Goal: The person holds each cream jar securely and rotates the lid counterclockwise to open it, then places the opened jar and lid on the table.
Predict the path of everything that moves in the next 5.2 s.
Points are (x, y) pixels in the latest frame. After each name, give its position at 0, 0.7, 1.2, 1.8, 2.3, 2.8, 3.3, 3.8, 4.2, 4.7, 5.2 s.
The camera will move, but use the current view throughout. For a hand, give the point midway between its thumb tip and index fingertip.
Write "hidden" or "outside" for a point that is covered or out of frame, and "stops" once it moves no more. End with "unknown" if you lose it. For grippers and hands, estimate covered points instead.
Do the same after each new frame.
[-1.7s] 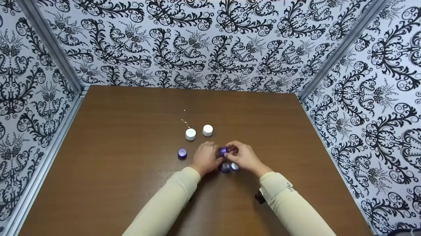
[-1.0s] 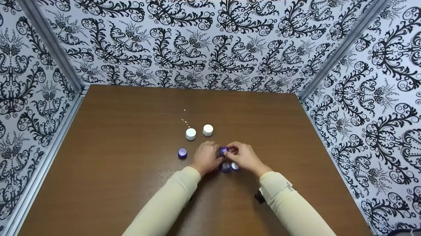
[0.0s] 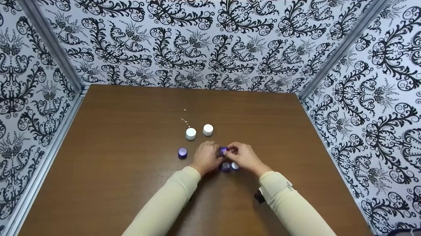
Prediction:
purple jar lid: (225, 150) (226, 150) (228, 149) (233, 150) (234, 150) (235, 151) (236, 153) stops
right hand: (227, 154) (227, 153) (229, 152) (234, 152) (235, 154) (235, 154) (237, 155) (237, 155) (238, 156) stops

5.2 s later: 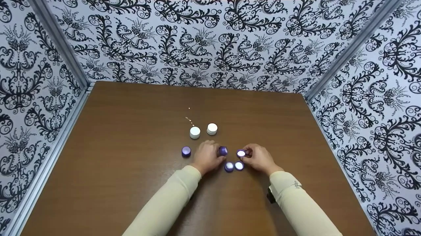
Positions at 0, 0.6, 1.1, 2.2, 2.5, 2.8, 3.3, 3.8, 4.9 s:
left hand: (224, 155) (225, 156) (224, 156) (225, 156) (227, 154) (227, 154) (227, 154) (217, 149) (211, 132)

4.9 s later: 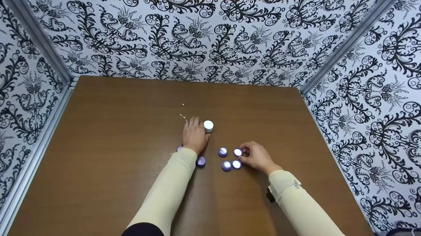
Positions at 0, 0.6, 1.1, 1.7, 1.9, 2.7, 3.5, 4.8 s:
small white cream jar: (208, 128) (209, 128) (209, 128) (210, 129) (212, 132) (213, 138) (211, 141) (215, 143)
white jar lid: (209, 125) (209, 124) (209, 125) (211, 126) (213, 128) (214, 135) (214, 139) (218, 141)
left hand: (207, 130) (208, 128) (208, 130) (210, 130) (212, 132) (213, 139) (213, 143) (218, 146)
right hand: (241, 156) (241, 156) (241, 156) (241, 156) (241, 156) (241, 156) (236, 147) (221, 143)

